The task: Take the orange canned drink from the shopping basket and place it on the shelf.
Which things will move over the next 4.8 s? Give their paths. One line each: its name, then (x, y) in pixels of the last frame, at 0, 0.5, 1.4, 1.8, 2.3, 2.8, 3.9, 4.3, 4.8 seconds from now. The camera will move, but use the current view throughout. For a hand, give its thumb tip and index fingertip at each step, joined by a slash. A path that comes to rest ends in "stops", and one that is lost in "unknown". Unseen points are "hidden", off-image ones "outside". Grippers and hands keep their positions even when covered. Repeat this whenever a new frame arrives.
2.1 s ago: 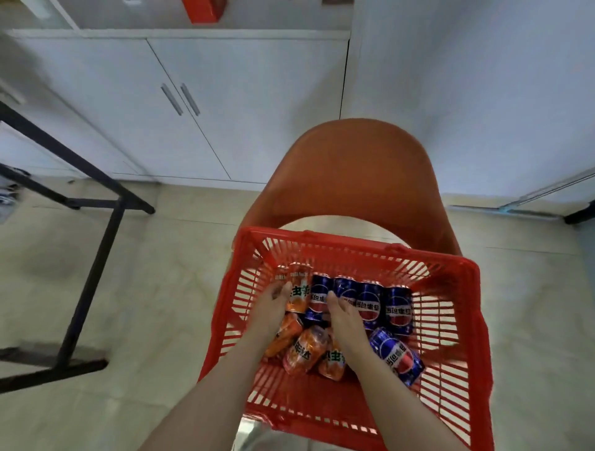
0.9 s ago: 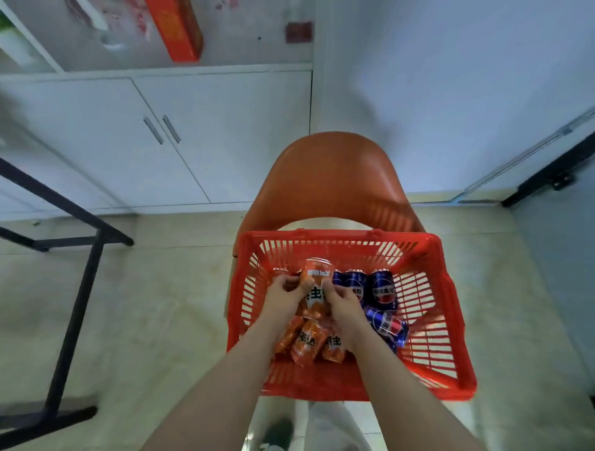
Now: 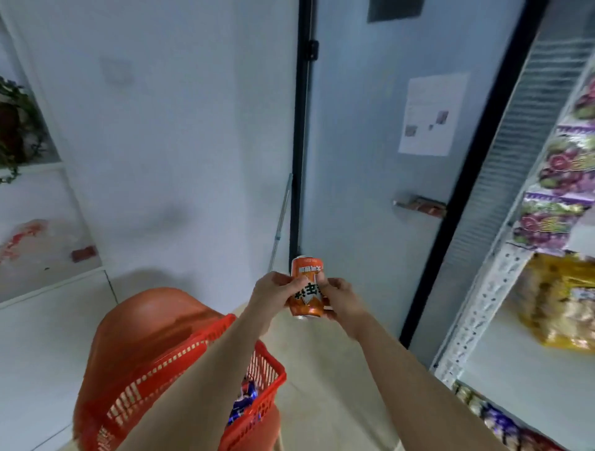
orange Mirinda can: (307, 287) (567, 259) outside outside outside outside outside outside outside
left hand: (308, 278)/(297, 282) (592, 250)/(547, 245) outside outside outside outside outside outside outside
right hand: (317, 273)/(320, 283) outside/(576, 256) outside outside outside outside outside outside outside

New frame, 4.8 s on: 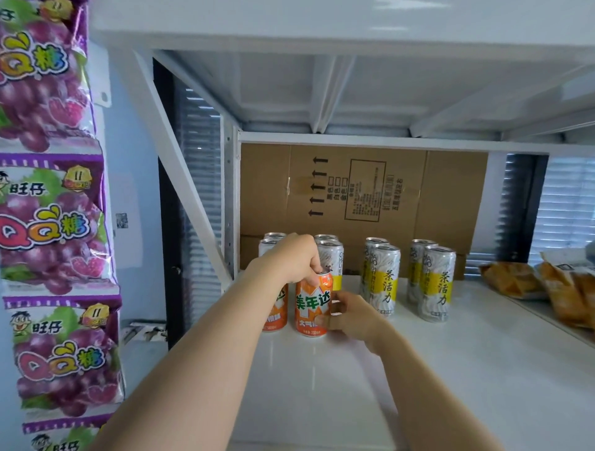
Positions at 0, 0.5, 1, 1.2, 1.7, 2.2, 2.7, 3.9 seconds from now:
left hand: (317, 282)/(321, 268) (315, 278)/(316, 264) (312, 278)/(313, 264) (312, 268)/(312, 249) (308, 296)/(306, 288) outside unknown
right hand: (313, 321)/(317, 301) (309, 316)/(315, 302) (309, 317)/(315, 304) (325, 297)/(327, 299) (362, 306)/(346, 315) outside unknown

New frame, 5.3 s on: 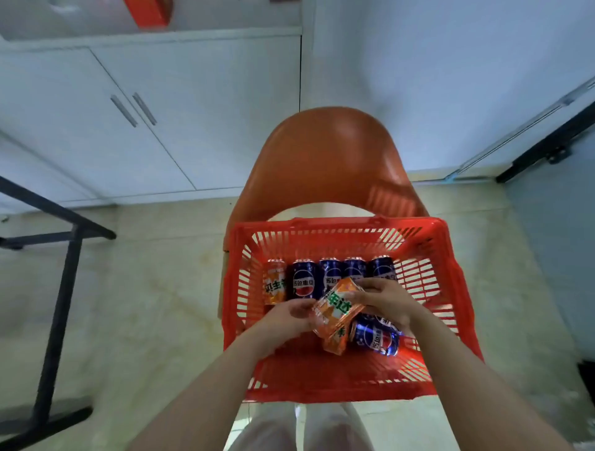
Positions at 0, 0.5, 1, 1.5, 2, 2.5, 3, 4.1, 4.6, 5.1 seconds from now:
orange Mirinda can: (337, 307) (533, 365) hidden hidden hidden hidden hidden hidden hidden hidden
left hand: (325, 321)/(320, 303) (488, 359)/(473, 321) unknown
right hand: (345, 300)/(350, 287) (574, 319)/(532, 274) unknown

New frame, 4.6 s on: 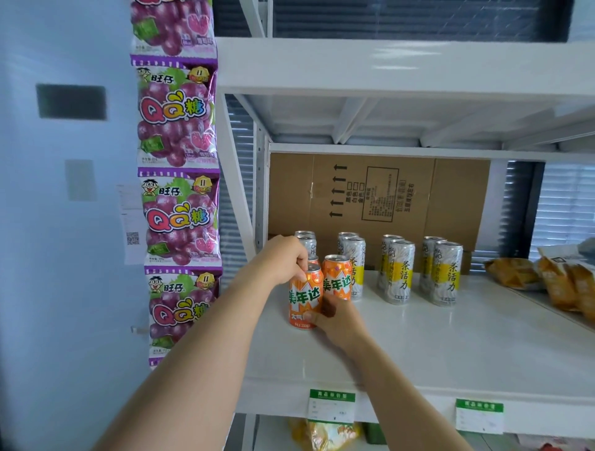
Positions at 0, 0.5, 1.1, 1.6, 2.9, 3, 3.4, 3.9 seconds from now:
left hand: (306, 276)/(306, 272) (307, 275)/(304, 272) (293, 260)/(297, 270) (233, 370)/(251, 379) unknown
right hand: (300, 313)/(307, 297) (305, 312)/(306, 298) (355, 297)/(350, 299) (301, 374)/(286, 375) unknown

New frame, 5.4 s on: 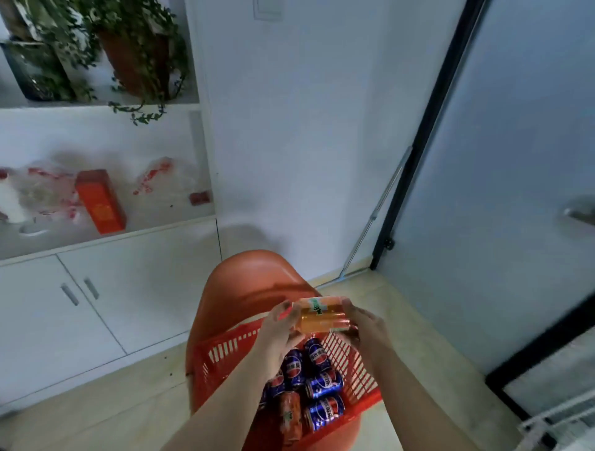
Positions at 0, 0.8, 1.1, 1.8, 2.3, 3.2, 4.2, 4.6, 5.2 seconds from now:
orange Mirinda can: (323, 315) outside hidden hidden hidden hidden hidden hidden outside
left hand: (301, 309)/(298, 308) outside unknown
right hand: (341, 303)/(337, 312) outside unknown

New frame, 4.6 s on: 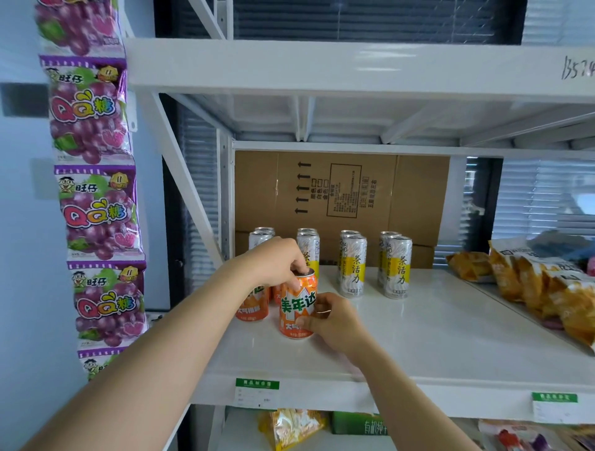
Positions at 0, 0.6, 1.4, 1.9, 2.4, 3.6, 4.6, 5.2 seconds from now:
orange Mirinda can: (297, 303) (285, 291) (282, 289) (287, 293) (287, 293) hidden hidden hidden
left hand: (298, 286)/(308, 266) (285, 274)/(294, 260) (285, 259)/(290, 249) (256, 263)/(255, 258) outside unknown
right hand: (294, 321)/(306, 302) (282, 310)/(292, 292) (295, 292)/(308, 289) (325, 284)/(320, 298) outside unknown

